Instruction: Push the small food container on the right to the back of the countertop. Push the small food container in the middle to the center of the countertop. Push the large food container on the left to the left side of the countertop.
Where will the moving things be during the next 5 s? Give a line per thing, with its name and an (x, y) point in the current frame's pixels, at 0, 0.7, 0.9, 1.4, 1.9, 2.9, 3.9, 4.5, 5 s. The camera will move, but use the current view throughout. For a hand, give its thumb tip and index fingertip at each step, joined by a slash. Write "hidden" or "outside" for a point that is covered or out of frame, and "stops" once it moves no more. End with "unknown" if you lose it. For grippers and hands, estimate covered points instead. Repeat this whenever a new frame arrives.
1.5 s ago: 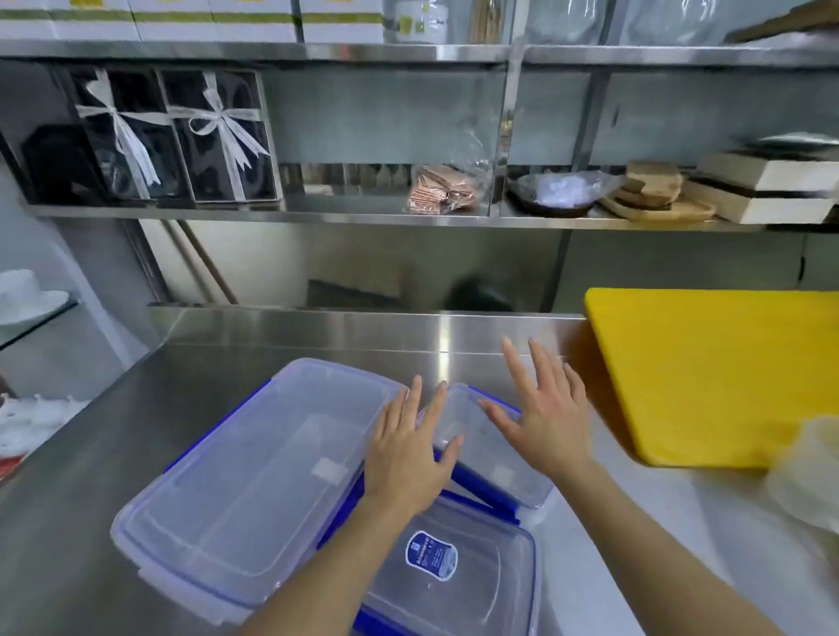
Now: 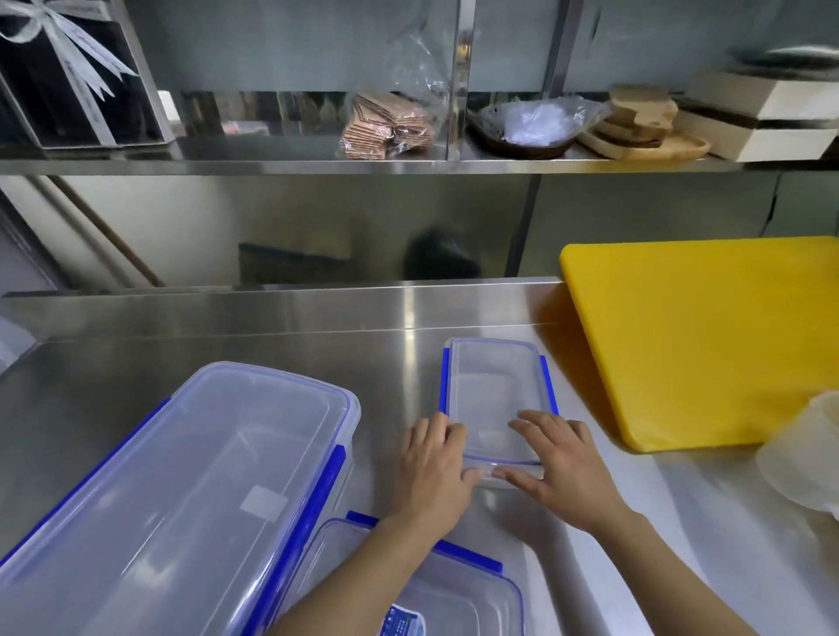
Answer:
small plain clear container with blue clips: (497, 407) (513, 347) stops
small clear container with blue label: (413, 597) (413, 597) (413, 597) (413, 597) (419, 595) (427, 476) (386, 352) stops
large clear container with blue clips: (177, 511) (177, 511) (177, 511) (177, 511) (177, 511) (177, 511) (177, 511) (177, 511) (193, 437)
left hand: (487, 484)/(467, 446) (496, 432)/(497, 370) (500, 424)/(483, 369) (445, 594)/(410, 501) outside/(404, 557) (426, 598)/(364, 479) (366, 395)/(343, 364) (190, 351)/(189, 342) (81, 475)/(16, 466)
right hand: (492, 460)/(508, 432) (529, 384)/(533, 350) (518, 383)/(534, 351) (427, 533)/(427, 489) (422, 579)/(432, 544) (453, 595)/(454, 460) (400, 397)/(413, 347) (305, 408)/(327, 387) (173, 498)/(227, 427)

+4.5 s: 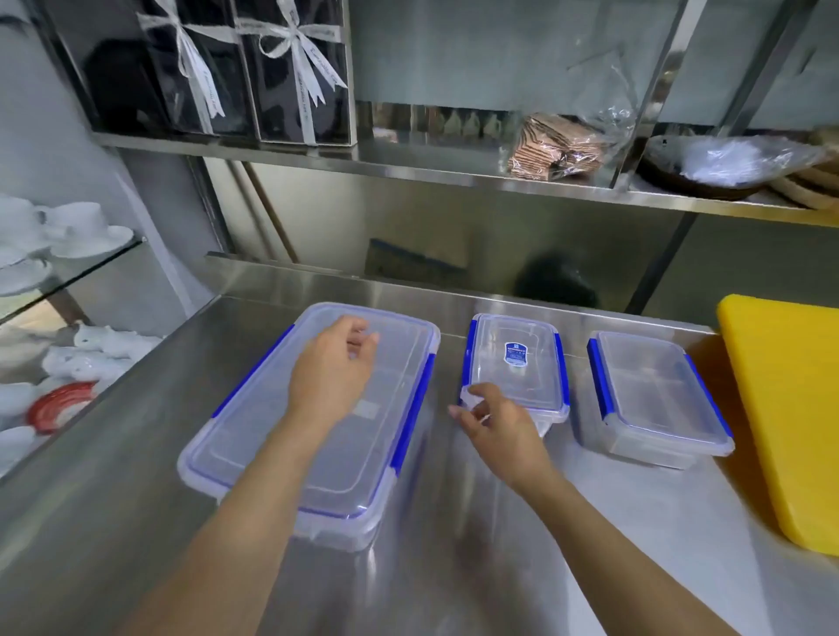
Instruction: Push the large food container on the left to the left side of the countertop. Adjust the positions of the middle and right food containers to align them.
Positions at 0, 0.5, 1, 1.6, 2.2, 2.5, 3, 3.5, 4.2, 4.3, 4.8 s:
small clear container with blue label: (515, 370) (515, 370) (515, 370) (515, 370) (515, 370) (515, 370) (507, 368) (489, 366) (462, 361) stops
large clear container with blue clips: (325, 413) (328, 407) (327, 381) (330, 356) (297, 353) (289, 349) (263, 355) stops
left hand: (372, 332)/(367, 324) (266, 415)/(217, 395) (281, 472)/(279, 387) (293, 432)/(286, 368) (243, 420)/(243, 362) (236, 419)/(231, 362) (461, 342)/(444, 324) (469, 387)/(446, 366) (442, 383)/(418, 365) (445, 380)/(411, 353) (647, 430)/(615, 386)
right hand: (450, 405)/(468, 390) (340, 456)/(380, 405) (321, 453)/(343, 435) (317, 417)/(338, 384) (285, 426)/(297, 377) (274, 421)/(281, 370) (515, 365)/(547, 347) (493, 392)/(527, 376) (476, 384)/(501, 375) (515, 365)/(525, 371) (671, 415)/(722, 411)

